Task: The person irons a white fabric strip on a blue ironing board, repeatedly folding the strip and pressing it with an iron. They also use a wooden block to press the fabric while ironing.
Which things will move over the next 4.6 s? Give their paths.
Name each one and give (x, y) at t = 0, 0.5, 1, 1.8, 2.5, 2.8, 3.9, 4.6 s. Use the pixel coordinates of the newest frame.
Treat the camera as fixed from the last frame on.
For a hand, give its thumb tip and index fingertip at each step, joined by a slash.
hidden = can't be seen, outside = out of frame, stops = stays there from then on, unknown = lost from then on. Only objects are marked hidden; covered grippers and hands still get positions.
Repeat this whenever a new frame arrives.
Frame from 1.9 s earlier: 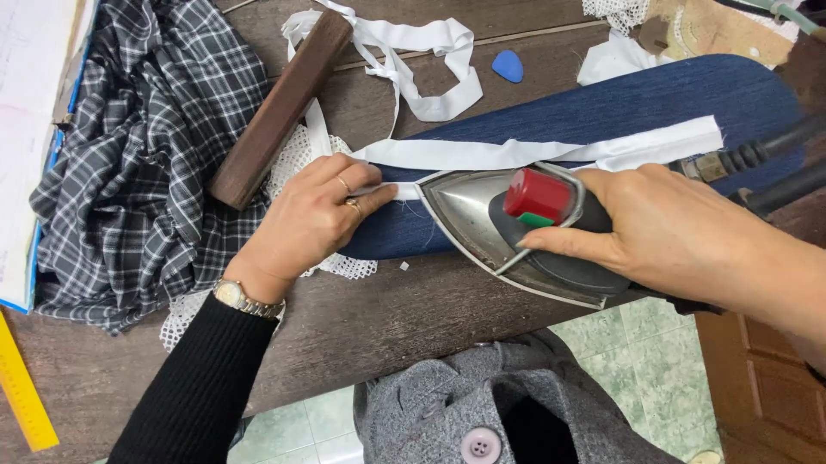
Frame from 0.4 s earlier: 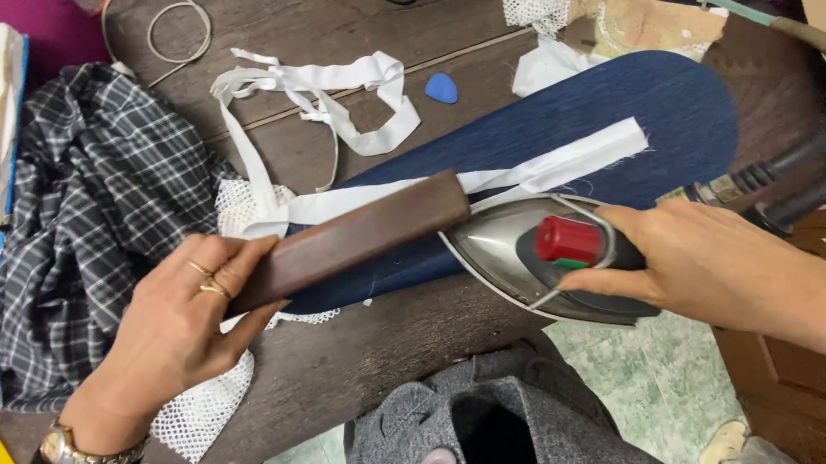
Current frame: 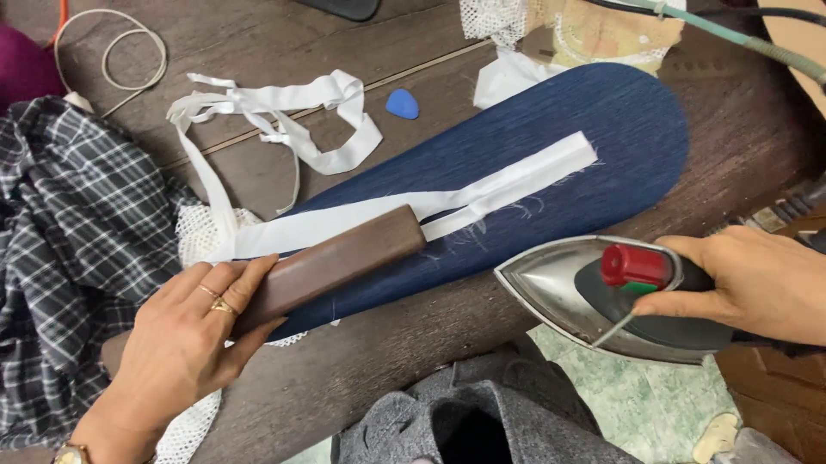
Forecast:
steam iron with red knob: (626, 299) (759, 149) outside outside stops
dark wooden block: (277, 286) (359, 260) (348, 257) (371, 297) (361, 355) (371, 350) (380, 354) (380, 354)
white fabric strip with frayed edge: (432, 213) (432, 213) (432, 213) (432, 213) (430, 190) (447, 180) (503, 167) (497, 175)
left hand: (279, 315)/(267, 254) (369, 286)/(363, 222) (349, 269)/(347, 219) (372, 325)/(368, 259) (375, 364)/(352, 332) (380, 363)/(360, 333) (279, 259)/(272, 252) (265, 278)/(270, 254)
right hand: (637, 307)/(657, 282) (796, 121)/(804, 97) outside outside (638, 117)/(647, 111) (661, 110)/(655, 105) (714, 89)/(706, 83) (733, 86)/(727, 80)

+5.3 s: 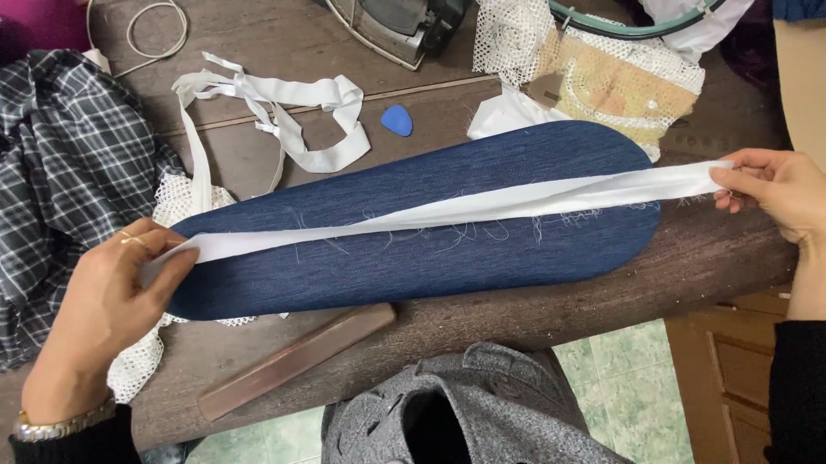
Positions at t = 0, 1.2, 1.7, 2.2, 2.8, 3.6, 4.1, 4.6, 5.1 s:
white fabric strip with frayed edge: (445, 213) (429, 196) (423, 204) (422, 212) (420, 217) stops
left hand: (193, 253)/(190, 260) (390, 216)/(405, 203) (397, 214)/(403, 204) (370, 224)/(368, 227) (341, 222)/(345, 218) (357, 231)/(354, 230) (351, 225)/(348, 227) (344, 225)/(349, 231) (355, 224)/(347, 222)
right hand: (711, 174)/(709, 175) (533, 184)/(511, 180) (476, 203)/(461, 196) (473, 204)/(461, 198) (464, 217)/(459, 215) (464, 219)/(462, 219) (466, 220)/(463, 220) (469, 220)/(464, 219) (463, 208)/(446, 198)

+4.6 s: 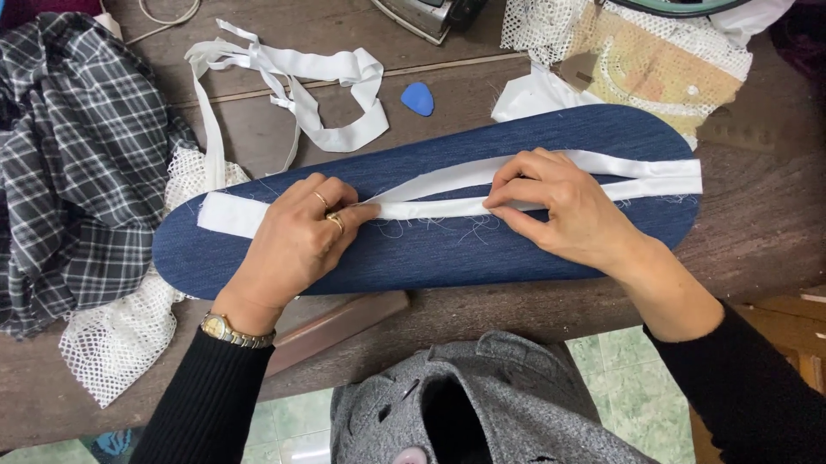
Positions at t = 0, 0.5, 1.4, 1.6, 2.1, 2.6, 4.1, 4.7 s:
left hand: (364, 211)/(368, 217) (375, 210)/(366, 208) (391, 216)/(403, 208) (396, 220)/(403, 217) (390, 218)/(397, 217) (382, 214)/(396, 211) (384, 214)/(386, 216) (404, 241)/(422, 204)
right hand: (495, 210)/(490, 210) (491, 198)/(473, 186) (518, 183)/(513, 178) (518, 195)/(517, 188) (521, 194)/(523, 191) (521, 195)/(521, 190) (523, 202)/(508, 205) (525, 203)/(509, 210)

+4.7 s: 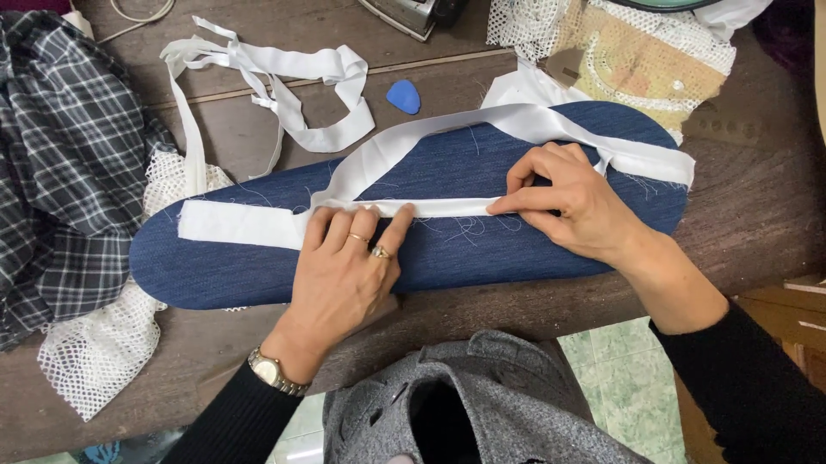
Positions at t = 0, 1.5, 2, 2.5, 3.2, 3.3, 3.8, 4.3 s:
steam iron with red knob: (413, 13) (413, 13) outside outside (572, 274) (561, 272) (533, 264) (489, 255)
white fabric strip with frayed edge: (441, 206) (429, 207) (422, 208) (415, 209) (412, 215) (409, 214) (392, 214) (363, 211)
left hand: (390, 246)/(406, 207) (407, 258)/(422, 209) unknown
right hand: (512, 204)/(496, 211) outside outside outside (598, 279)/(605, 244) (585, 281)/(603, 254) (550, 285)/(578, 254) (500, 272)/(537, 236)

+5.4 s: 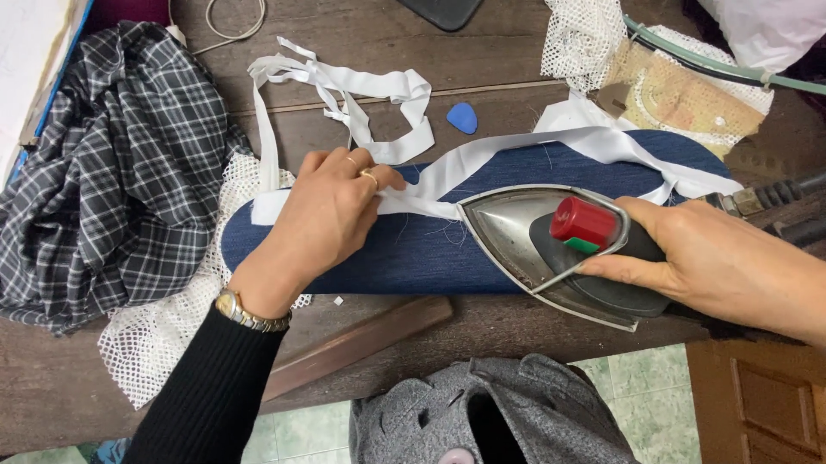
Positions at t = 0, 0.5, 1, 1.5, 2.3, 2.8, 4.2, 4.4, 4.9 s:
steam iron with red knob: (574, 251) (575, 253) (573, 251) (572, 252) (576, 252) (574, 251) (534, 241) (527, 241) (527, 243)
white fabric strip with frayed edge: (436, 208) (436, 208) (439, 209) (440, 205) (443, 206) (441, 208) (418, 203) (415, 201) (553, 222)
left hand: (373, 197)/(398, 188) (401, 211)/(394, 200) (411, 205)/(389, 204) (403, 206)/(392, 205) (395, 187)/(395, 193) (390, 190)/(399, 191) (381, 202)/(393, 197) (380, 208)/(393, 201) (376, 365)/(376, 326)
right hand: (587, 272)/(608, 244) (590, 272)/(607, 237) (589, 272)/(607, 240) (588, 271)/(603, 242) (589, 272)/(603, 239) (593, 274)/(609, 240) (541, 253)/(567, 241) (531, 252)/(562, 237) (526, 255)/(575, 240)

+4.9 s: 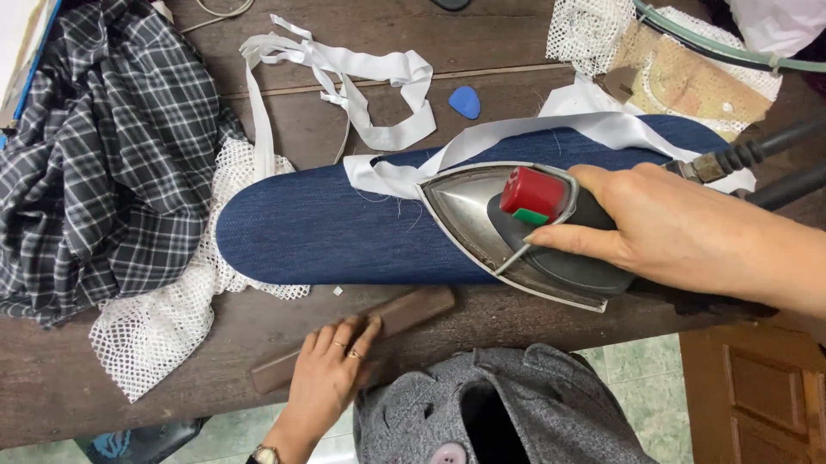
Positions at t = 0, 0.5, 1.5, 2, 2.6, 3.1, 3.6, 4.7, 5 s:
steam iron with red knob: (536, 232) (546, 233) (697, 288) (698, 178) outside outside outside stops
dark wooden block: (354, 338) (310, 362) (512, 183) (614, 203) (567, 234) (268, 190) (279, 176) (277, 215) (277, 215)
white fabric strip with frayed edge: (413, 184) (413, 184) (413, 184) (413, 184) (413, 184) (413, 184) (413, 184) (567, 189) (592, 197)
left hand: (375, 357)/(375, 317) (295, 394)/(286, 340) (502, 223)/(540, 151) (594, 231)/(631, 177) (540, 264)/(587, 204) (292, 206)/(241, 161) (302, 213)/(245, 171) (455, 194)/(463, 176) (488, 193)/(487, 190)
right hand: (534, 244)/(585, 229) (545, 247)/(592, 227) (750, 321)/(748, 278) unknown

